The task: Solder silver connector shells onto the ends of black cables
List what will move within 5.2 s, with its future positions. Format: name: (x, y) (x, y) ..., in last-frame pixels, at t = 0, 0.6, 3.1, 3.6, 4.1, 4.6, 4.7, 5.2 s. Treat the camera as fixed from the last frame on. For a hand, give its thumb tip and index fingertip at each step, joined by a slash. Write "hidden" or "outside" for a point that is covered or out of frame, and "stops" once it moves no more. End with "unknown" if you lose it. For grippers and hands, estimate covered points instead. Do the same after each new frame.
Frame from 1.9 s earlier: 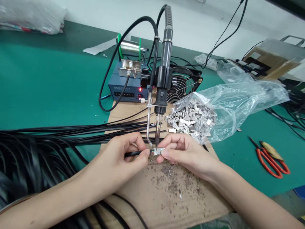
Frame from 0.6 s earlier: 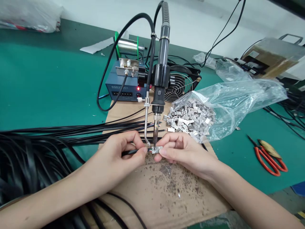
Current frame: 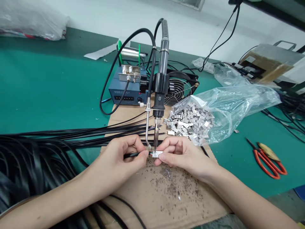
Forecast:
black cable: hidden hidden (99, 131) (19, 117) (138, 197) (141, 204) (140, 207) (123, 200)
silver connector shell: hidden hidden (185, 123) (200, 120) (179, 159) (149, 223) (150, 226) outside
left hand: (151, 154)/(144, 160) (151, 155)/(144, 161) (98, 129)/(95, 139) (25, 105)/(33, 127) (145, 225)/(135, 228) (155, 216)/(134, 214) (152, 218)/(133, 219) (133, 211)/(111, 219)
right hand: (154, 157)/(157, 154) (156, 157)/(158, 155) (190, 122)/(182, 121) (198, 119)/(197, 121) (177, 159)/(180, 160) outside/(149, 208) outside/(149, 212) (138, 216)/(142, 212)

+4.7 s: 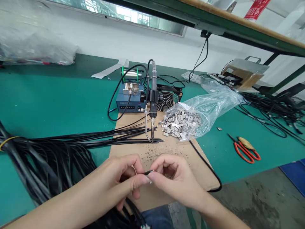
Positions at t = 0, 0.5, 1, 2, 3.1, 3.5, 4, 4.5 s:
black cable: (144, 174) (133, 169) (136, 170) (135, 174) (143, 166) (123, 145) (135, 147) (135, 148)
silver connector shell: (150, 181) (146, 184) (142, 177) (140, 180) (144, 173) (162, 168) (155, 144) (154, 144)
left hand: (152, 178)/(139, 184) (139, 172)/(125, 182) (146, 174)/(131, 181) (136, 177)/(126, 190) (148, 169)/(136, 183) (133, 146)/(128, 152) (147, 146)/(142, 151) (148, 145)/(143, 152)
right hand: (140, 184)/(150, 176) (143, 176)/(145, 175) (137, 169)/(146, 174) (131, 180)/(148, 176) (141, 165)/(152, 171) (158, 164)/(164, 165) (152, 148)/(154, 142) (151, 147)/(156, 145)

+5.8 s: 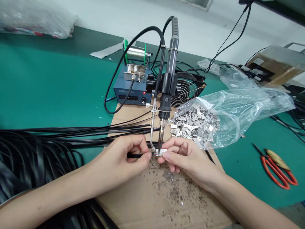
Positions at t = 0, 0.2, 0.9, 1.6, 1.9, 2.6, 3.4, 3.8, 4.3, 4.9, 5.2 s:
right hand: (159, 154)/(161, 152) (159, 154)/(162, 152) (161, 154)/(163, 153) (161, 153)/(162, 152) (159, 153)/(162, 152) (157, 158)/(161, 153) (159, 157)/(162, 153) (161, 157)/(164, 153) (157, 164)/(163, 153) (157, 164)/(161, 154) (158, 160)/(161, 154)

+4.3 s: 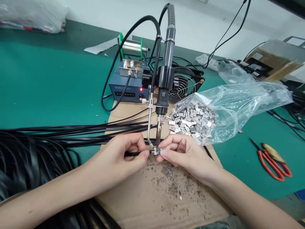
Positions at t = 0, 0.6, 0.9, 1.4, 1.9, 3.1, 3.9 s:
left hand: (148, 154)/(144, 161) (149, 153)/(144, 161) (151, 156)/(143, 161) (151, 157)/(143, 162) (151, 156)/(143, 161) (150, 153)/(145, 159) (155, 154)/(146, 162)
right hand: (155, 160)/(160, 150) (154, 160)/(159, 151) (155, 157)/(159, 151) (158, 154)/(161, 151) (159, 154)/(159, 152) (156, 155)/(159, 151) (157, 156)/(160, 154)

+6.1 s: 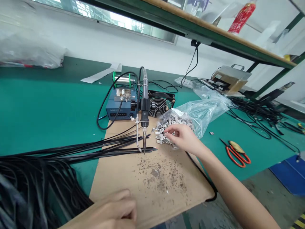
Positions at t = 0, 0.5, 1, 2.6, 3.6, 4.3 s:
black cable: hidden hidden (94, 141) (120, 166) (136, 189) (136, 184)
silver connector shell: hidden (156, 135) (167, 137) (160, 178) (142, 202) (142, 195)
right hand: (165, 134)/(163, 135) (157, 139)/(158, 142) (167, 135)/(168, 141) (158, 178)/(160, 186) (134, 198)/(133, 181) (137, 189)/(141, 188)

